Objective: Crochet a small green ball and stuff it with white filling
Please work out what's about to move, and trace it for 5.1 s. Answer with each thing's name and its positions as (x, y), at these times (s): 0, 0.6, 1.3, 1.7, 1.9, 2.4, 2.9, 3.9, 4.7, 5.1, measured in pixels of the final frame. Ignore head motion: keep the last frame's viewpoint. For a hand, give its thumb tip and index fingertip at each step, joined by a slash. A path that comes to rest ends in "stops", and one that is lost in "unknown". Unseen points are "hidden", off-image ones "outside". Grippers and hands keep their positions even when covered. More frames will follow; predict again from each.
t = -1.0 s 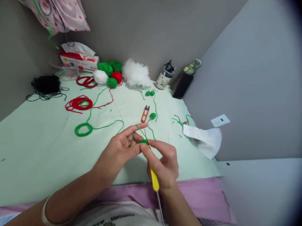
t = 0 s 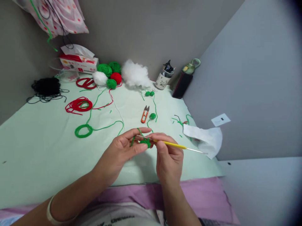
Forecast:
yellow-handled crochet hook: (172, 144) (170, 141) (186, 150) (185, 149) (184, 149) (178, 158) (176, 139) (174, 146) (174, 138) (173, 161)
small green crochet piece: (146, 143) (147, 145) (143, 143) (143, 143) (143, 143) (147, 145) (146, 144) (145, 143) (144, 143) (140, 143)
left hand: (147, 141)/(148, 129) (148, 141)/(151, 133) (144, 139)/(147, 137) (144, 139)/(147, 137) (144, 138)/(147, 138) (148, 140)/(148, 130) (148, 143)/(147, 126) (150, 142)/(149, 126) (147, 142)/(148, 132) (144, 144)/(145, 131)
right hand: (160, 139)/(155, 138) (158, 140)/(152, 138) (169, 140)/(165, 139) (167, 142)/(161, 141) (165, 142)/(160, 141) (157, 147)/(153, 144) (165, 137)/(159, 139) (158, 141)/(153, 141) (162, 137)/(156, 139) (153, 150)/(147, 145)

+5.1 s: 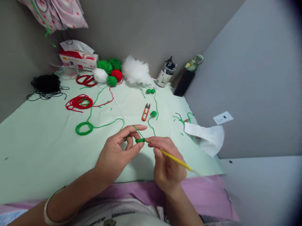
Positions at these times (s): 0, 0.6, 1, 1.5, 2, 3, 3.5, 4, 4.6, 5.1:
yellow-handled crochet hook: (174, 159) (175, 141) (176, 137) (155, 173) (172, 138) (186, 135) (189, 135) (174, 140) (184, 143) (167, 159)
small green crochet piece: (141, 141) (144, 141) (143, 142) (144, 141) (145, 141) (168, 147) (156, 153) (130, 157) (139, 152) (129, 146)
left hand: (145, 142)/(145, 129) (148, 140)/(150, 127) (144, 140)/(146, 126) (145, 139)/(145, 125) (147, 140)/(146, 124) (111, 120)/(113, 121) (95, 105)/(99, 105) unknown
right hand: (154, 148)/(148, 143) (160, 138)/(154, 136) (165, 136)/(157, 138) (149, 148)/(141, 144) (161, 136)/(154, 136) (188, 132)/(180, 138) (180, 131)/(167, 137) (162, 134)/(149, 141) (169, 139)/(156, 142) (143, 148)/(138, 145)

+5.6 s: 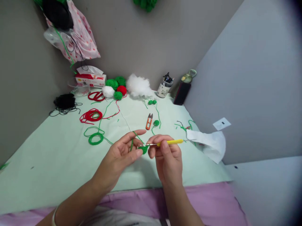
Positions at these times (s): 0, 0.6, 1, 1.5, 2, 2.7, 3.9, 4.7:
yellow-handled crochet hook: (171, 143) (154, 180) (171, 150) (173, 145) (173, 142) (180, 155) (174, 142) (175, 151)
left hand: (144, 146)/(145, 131) (146, 146)/(143, 131) (149, 148)/(148, 133) (145, 144)/(148, 136) (147, 150)/(147, 138) (147, 145)/(148, 133) (148, 148)/(149, 138) (151, 148)/(150, 135)
right hand: (163, 139)/(155, 144) (147, 156)/(139, 153) (160, 147)/(152, 148) (162, 143)/(154, 145) (164, 140)/(156, 145) (165, 150)/(156, 148) (166, 140)/(158, 144) (162, 147)/(155, 147)

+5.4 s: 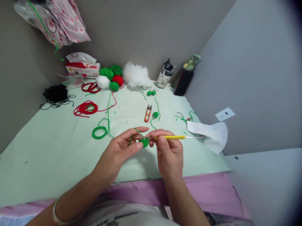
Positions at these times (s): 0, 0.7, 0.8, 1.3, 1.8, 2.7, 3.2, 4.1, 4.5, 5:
yellow-handled crochet hook: (170, 137) (154, 175) (170, 160) (154, 168) (171, 138) (180, 151) (153, 167) (172, 134) (155, 172) (172, 143)
right hand: (158, 135)/(151, 136) (146, 151)/(138, 147) (154, 148)/(145, 144) (147, 148)/(141, 142) (158, 136)/(151, 137) (158, 145)/(149, 143) (145, 147)/(140, 141) (164, 135)/(154, 138) (146, 151)/(137, 146) (161, 140)/(154, 140)

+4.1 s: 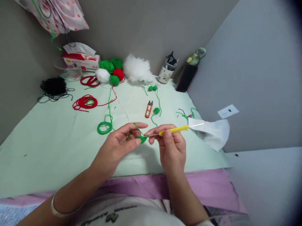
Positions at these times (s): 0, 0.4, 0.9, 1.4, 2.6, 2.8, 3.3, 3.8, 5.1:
yellow-handled crochet hook: (175, 130) (156, 168) (175, 139) (168, 149) (178, 142) (179, 138) (179, 146) (173, 155) (165, 166)
right hand: (166, 130)/(156, 134) (146, 146)/(137, 141) (163, 135)/(156, 135) (152, 139)/(146, 135) (164, 138)/(155, 136) (165, 138)/(156, 136) (161, 142)/(152, 138) (156, 146)/(148, 141) (150, 146)/(142, 142)

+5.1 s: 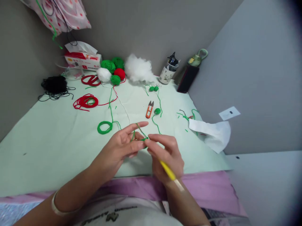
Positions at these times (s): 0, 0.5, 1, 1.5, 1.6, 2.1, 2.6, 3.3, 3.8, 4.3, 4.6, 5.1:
yellow-handled crochet hook: (167, 168) (169, 153) (174, 140) (175, 149) (174, 151) (176, 152) (180, 145) (180, 147) (180, 147) (175, 145) (175, 140) (179, 143)
small green crochet piece: (145, 141) (143, 136) (142, 138) (141, 135) (142, 134) (141, 134) (141, 135) (141, 136) (141, 137) (143, 141) stops
left hand: (147, 140)/(146, 123) (148, 136)/(146, 120) (145, 135)/(147, 128) (145, 132)/(146, 122) (145, 132)/(144, 125) (144, 131)/(145, 121) (142, 132)/(144, 128) (143, 133)/(143, 132) (142, 133)/(142, 132) (146, 137)/(144, 137) (148, 138)/(148, 133) (147, 136)/(146, 132)
right hand: (151, 148)/(144, 143) (151, 142)/(144, 137) (159, 136)/(153, 134) (157, 141)/(151, 137) (156, 141)/(151, 136) (158, 142)/(153, 137) (164, 138)/(159, 134) (164, 140)/(158, 137) (165, 140)/(158, 136) (161, 139)/(154, 137) (163, 136)/(155, 136) (165, 136)/(158, 133)

